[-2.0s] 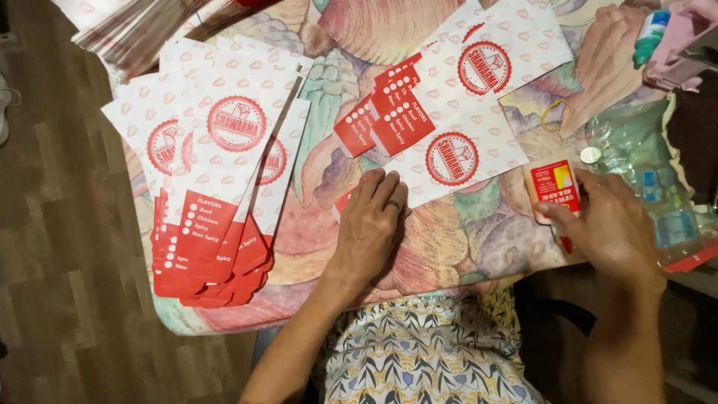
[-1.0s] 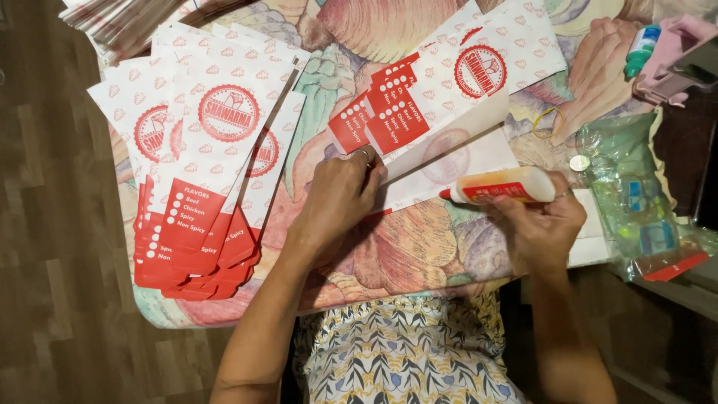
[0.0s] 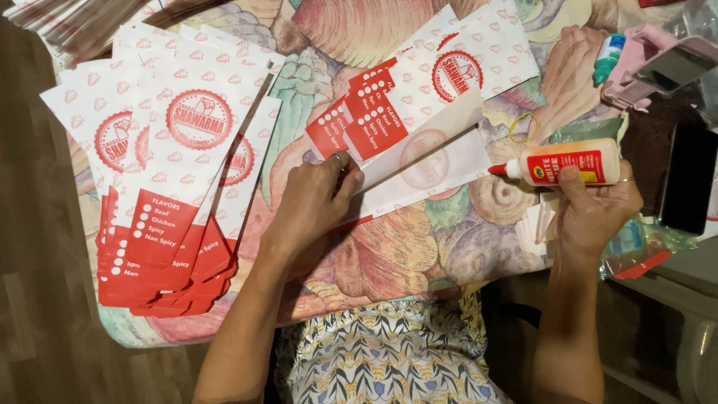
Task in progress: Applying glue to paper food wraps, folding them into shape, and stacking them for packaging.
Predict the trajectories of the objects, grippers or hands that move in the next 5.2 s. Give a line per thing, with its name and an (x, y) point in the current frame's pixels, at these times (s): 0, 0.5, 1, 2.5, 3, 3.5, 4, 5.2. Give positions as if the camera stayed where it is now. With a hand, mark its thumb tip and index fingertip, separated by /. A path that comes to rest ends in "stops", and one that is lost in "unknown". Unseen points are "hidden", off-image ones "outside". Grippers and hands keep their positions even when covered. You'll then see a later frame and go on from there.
white glue bottle with red nozzle: (563, 165) (442, 197) (368, 217) (520, 204) stops
red and white shawarma paper wrap: (412, 166) (404, 169) (401, 168) (378, 183) (375, 184) (375, 184) (377, 182) (380, 181)
left hand: (356, 174)/(343, 183) (356, 173)/(349, 174) (354, 169)/(350, 169) (321, 233)/(324, 217) (320, 233)/(320, 219) (331, 236)/(322, 224) (319, 231)/(316, 225) (338, 207)/(330, 184)
right hand: (566, 163)/(587, 164) (440, 204)/(463, 197) (365, 228)/(382, 211) (438, 198)/(433, 194) (437, 199)/(432, 196) (408, 189)/(434, 185) (418, 190)/(444, 176) (413, 144)/(429, 147)

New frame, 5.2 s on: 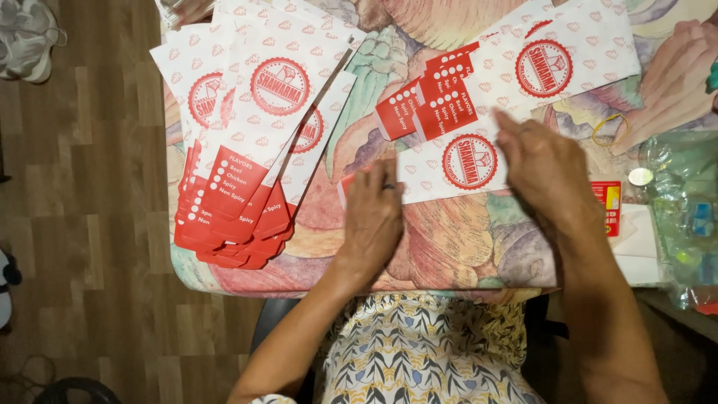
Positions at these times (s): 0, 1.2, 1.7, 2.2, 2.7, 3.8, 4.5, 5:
white glue bottle with red nozzle: (606, 209) (606, 209) (606, 209) (600, 218) (682, 190) (595, 184) (650, 168) (657, 164)
red and white shawarma paper wrap: (449, 167) (294, 107) (273, 122) stops
red and white shawarma paper wrap: (523, 77) (548, 83) (494, 160) stops
left hand: (401, 188)/(395, 165) (260, 145)/(254, 152) (392, 160)/(381, 138) (464, 207)/(449, 191) (455, 204)/(442, 202) (446, 192)/(434, 192) (448, 190)/(432, 196) (454, 193)/(435, 196)
right hand: (489, 133)/(504, 140) (498, 118)/(511, 70) (600, 175)/(609, 148) (595, 208)/(619, 193) (716, 187)/outside (595, 183)/(632, 174) (662, 163)/(698, 171) (668, 160)/(704, 166)

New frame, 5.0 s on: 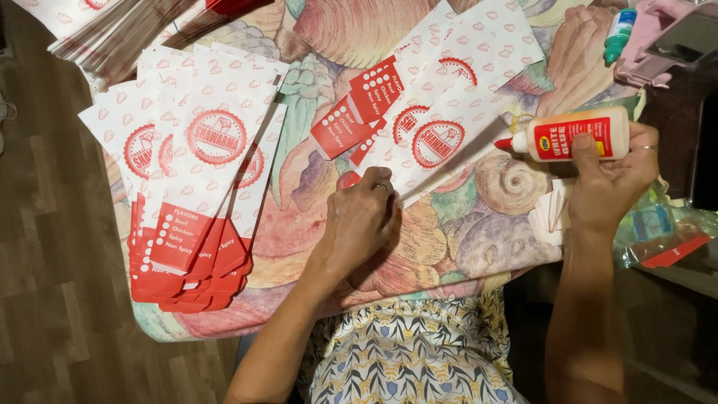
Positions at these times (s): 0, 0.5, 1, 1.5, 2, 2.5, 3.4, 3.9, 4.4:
white glue bottle with red nozzle: (572, 137) (562, 138) (432, 201) (458, 190) (550, 181) stops
red and white shawarma paper wrap: (426, 156) (427, 163) (418, 162) (421, 160) (418, 177) (412, 179) (412, 182) (417, 182) (145, 141)
red and white shawarma paper wrap: (405, 126) (405, 126) (405, 126) (405, 126) (405, 126) (405, 126) (405, 126) (405, 126) (394, 146)
left hand: (397, 196)/(383, 202) (384, 174)/(375, 182) (379, 169)/(372, 172) (383, 175)/(376, 176) (369, 191)/(364, 198) (383, 213)/(378, 214) (347, 227)/(327, 231) (372, 198)/(361, 190) (133, 229)/(136, 183)
right hand: (581, 131)/(611, 131) (569, 133)/(600, 130) (438, 203)/(458, 185) (471, 185)/(488, 167) (557, 160)/(576, 137) (461, 200)/(456, 197) (447, 196)/(458, 151) (500, 186)/(498, 138) (401, 188)/(399, 143)

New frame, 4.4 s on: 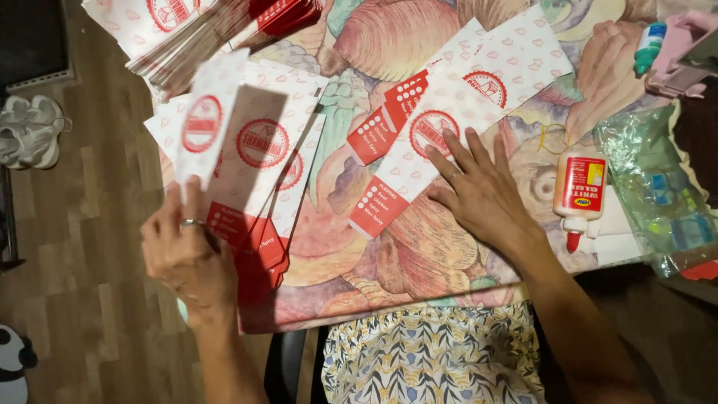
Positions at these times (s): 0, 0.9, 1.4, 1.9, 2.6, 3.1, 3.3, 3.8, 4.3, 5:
white glue bottle with red nozzle: (580, 193) (574, 195) (639, 183) (564, 179) (607, 167) (596, 179) (622, 184) (608, 192) (564, 189) (456, 204)
red and white shawarma paper wrap: (199, 144) (227, 159) stops
red and white shawarma paper wrap: (422, 151) (441, 173) (451, 170) (454, 170) (455, 172) (435, 180) (444, 174) (447, 177) (428, 185) (394, 186)
left hand: (184, 222)/(190, 181) (432, 221)/(411, 205) (430, 200)/(420, 202) (410, 183)/(404, 195) (408, 183)/(396, 193) (404, 180)/(397, 190) (408, 183)/(397, 197) (406, 193)/(392, 204) (381, 207)/(373, 203) (357, 182)/(352, 197)
right hand: (427, 193)/(425, 151) (568, 189)/(591, 190) (635, 183)/(690, 182) (562, 181)/(591, 177) (603, 165)/(641, 165) (598, 177)/(636, 184) (625, 182)/(670, 185) (611, 192)/(651, 192) (570, 189)/(600, 186) (459, 209)/(484, 192)

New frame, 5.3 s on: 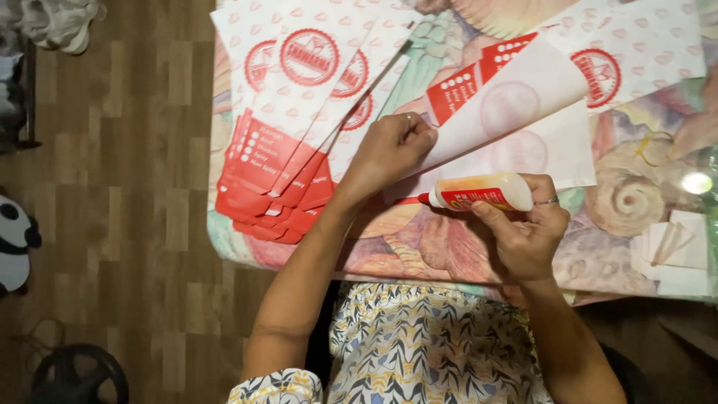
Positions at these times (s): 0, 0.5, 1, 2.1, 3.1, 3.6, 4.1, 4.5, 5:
white glue bottle with red nozzle: (479, 194) (568, 180) (662, 202) (662, 202) (662, 202) (662, 202) (662, 202) (643, 187) (679, 194)
red and white shawarma paper wrap: (491, 146) (499, 153) (502, 167) (500, 161) (482, 136) (306, 77) stops
red and white shawarma paper wrap: (595, 79) (595, 79) (595, 79) (595, 79) (595, 79) (600, 77) (594, 120) (546, 130) (550, 137)
left hand: (430, 137)/(427, 146) (440, 153)/(438, 155) (478, 236)/(478, 192) (485, 205)/(481, 164) (443, 179)/(424, 149) (344, 130)/(310, 114) (391, 125)/(373, 110) (490, 200)/(482, 153) (494, 188)/(480, 167)
right hand: (477, 203)/(506, 188) (571, 177)/(625, 169) (600, 202)/(604, 180) (509, 183)/(504, 146) (586, 106)/(599, 81) (568, 111)/(580, 99) (573, 147)/(570, 145) (614, 165)/(634, 153) (662, 198)/(672, 189)

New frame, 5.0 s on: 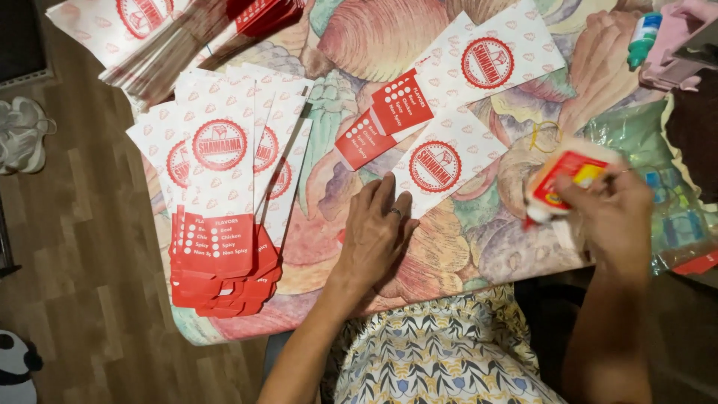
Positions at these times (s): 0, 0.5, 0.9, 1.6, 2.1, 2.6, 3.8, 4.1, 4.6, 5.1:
white glue bottle with red nozzle: (567, 182) (614, 171) (587, 171) (583, 152) (523, 176) (525, 178) (526, 214) (463, 241) (520, 191) (542, 191)
left hand: (416, 216)/(398, 201) (430, 218)/(406, 217) (420, 208)/(415, 210) (399, 190)/(393, 202) (395, 183)/(389, 199) (397, 189)/(394, 200) (425, 231)/(411, 205) (424, 249)/(419, 216) (383, 282)/(390, 247) (418, 225)/(374, 195)
right hand: (562, 183)/(569, 174) (615, 171)/(646, 161) (583, 169)/(614, 164) (579, 150)/(613, 148) (520, 181)/(551, 167) (525, 177)/(556, 173) (552, 195)/(521, 172) (475, 208)/(457, 199) (540, 165)/(516, 148) (572, 170)/(538, 147)

